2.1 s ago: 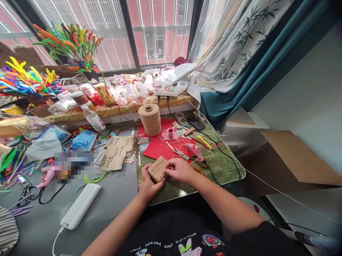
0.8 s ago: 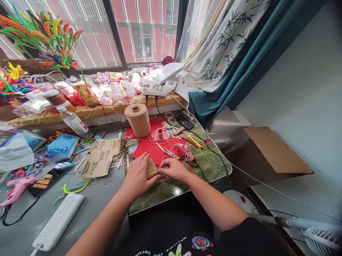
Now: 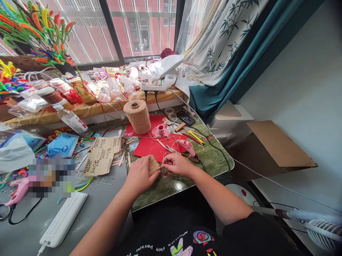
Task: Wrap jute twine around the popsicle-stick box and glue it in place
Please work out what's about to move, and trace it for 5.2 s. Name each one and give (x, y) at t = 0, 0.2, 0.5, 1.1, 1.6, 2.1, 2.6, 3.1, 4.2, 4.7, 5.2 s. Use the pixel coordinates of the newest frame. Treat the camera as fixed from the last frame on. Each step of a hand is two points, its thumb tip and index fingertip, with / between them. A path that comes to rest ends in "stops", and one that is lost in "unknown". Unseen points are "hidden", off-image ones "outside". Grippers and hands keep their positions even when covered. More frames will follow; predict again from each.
twine-wrapped popsicle-stick box: (153, 166) (153, 166) (154, 167) (151, 170) (153, 166) (151, 170) (146, 173) (145, 173) (151, 168) (149, 170) (149, 171)
strand of jute twine: (162, 166) (162, 166) (162, 165) (162, 166) (162, 165) (160, 167) (159, 169) (157, 171) (158, 167) stops
left hand: (160, 171)/(153, 158) (160, 170)/(153, 157) (152, 168)/(153, 155) (146, 174)/(151, 157) (159, 172)/(152, 154) (154, 180)/(142, 165) (148, 183)/(143, 165) (147, 182)/(142, 165) (158, 172)/(151, 155) (150, 177)/(141, 163) (147, 181)/(140, 166)
right hand: (161, 168)/(164, 168) (161, 168)/(164, 168) (161, 167)/(164, 167) (161, 167)/(164, 167) (160, 166)/(163, 167) (158, 173)/(158, 173) (155, 177)/(156, 178) (157, 173)/(159, 173) (159, 169)/(159, 170) (156, 173)/(156, 173) (160, 168)/(162, 169)

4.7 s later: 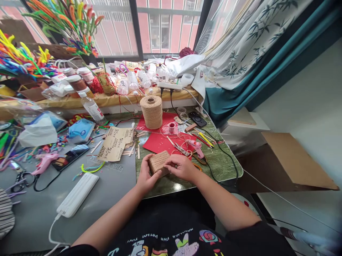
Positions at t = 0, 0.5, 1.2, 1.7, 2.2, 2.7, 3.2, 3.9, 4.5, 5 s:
twine-wrapped popsicle-stick box: (159, 163) (159, 164) (161, 163) (165, 160) (166, 160) (166, 160) (165, 163) (166, 163) (166, 163) (167, 160)
strand of jute twine: (169, 162) (170, 161) (172, 160) (173, 160) (174, 159) (174, 159) (174, 159) (175, 156) stops
left hand: (160, 170)/(152, 156) (156, 174)/(151, 158) (161, 171)/(157, 156) (171, 164)/(166, 149) (171, 162)/(166, 149) (170, 166)/(166, 149) (166, 174)/(166, 149) (167, 171)/(164, 153) (166, 167)/(163, 153) (173, 162)/(165, 146)
right hand: (166, 167)/(166, 167) (170, 163)/(171, 164) (172, 163)/(173, 163) (173, 161)/(174, 161) (174, 161)/(175, 162) (174, 160)/(175, 161) (174, 160)/(175, 162) (175, 157)/(176, 158) stops

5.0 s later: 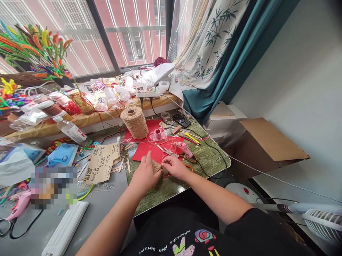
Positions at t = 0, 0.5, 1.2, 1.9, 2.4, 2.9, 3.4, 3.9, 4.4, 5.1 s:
twine-wrapped popsicle-stick box: (156, 168) (151, 170) (150, 173) (151, 172) (151, 172) (142, 178) (140, 179) (138, 181) (137, 185) (141, 181)
strand of jute twine: (162, 162) (164, 157) (163, 161) (163, 165) (164, 164) (159, 162) (157, 160) (154, 163) (145, 165) (161, 162)
left hand: (162, 169)/(152, 154) (154, 179)/(144, 164) (149, 183)/(145, 168) (151, 182)/(145, 168) (151, 185)/(144, 167) (146, 184)/(142, 163) (140, 194)/(140, 176) (138, 197)/(139, 177) (140, 198)/(136, 179) (142, 195)/(142, 183)
right hand: (161, 164)/(162, 166) (157, 174)/(157, 176) (160, 175)/(159, 177) (163, 167)/(164, 168) (162, 166)/(164, 167) (163, 158)/(164, 158) (157, 159)/(159, 160) (157, 164)/(152, 159) (141, 179)/(139, 179) (179, 153)/(182, 147)

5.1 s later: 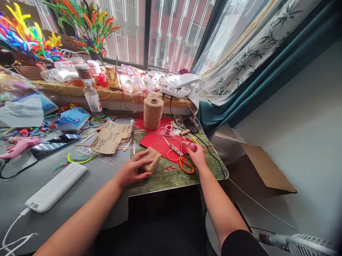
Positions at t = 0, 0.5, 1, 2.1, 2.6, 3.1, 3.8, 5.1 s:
pink hot glue gun: (191, 146) (208, 148) (207, 151) (217, 151) (220, 157) (225, 159) (212, 156) (170, 175)
right hand: (188, 149)/(190, 146) (209, 145)/(209, 146) (209, 157)/(206, 148) (217, 157)/(214, 148) (221, 159)/(218, 153) (222, 162)/(221, 151) (213, 165)/(208, 158) (167, 180)/(170, 181)

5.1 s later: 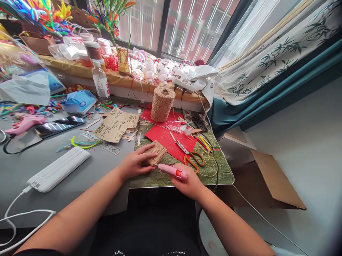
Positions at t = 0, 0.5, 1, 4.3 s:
pink hot glue gun: (174, 171) (175, 172) (176, 170) (183, 161)
right hand: (172, 178)/(175, 180) (173, 178)/(176, 180) (174, 177)/(179, 178) (181, 166)/(172, 155)

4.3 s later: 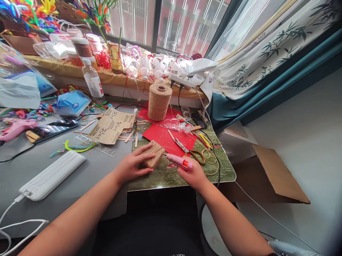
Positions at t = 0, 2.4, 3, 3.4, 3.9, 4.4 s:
pink hot glue gun: (181, 162) (229, 154) stops
right hand: (180, 167)/(169, 156) (226, 155)/(231, 153) (160, 145)/(156, 143) (162, 147)/(168, 148) stops

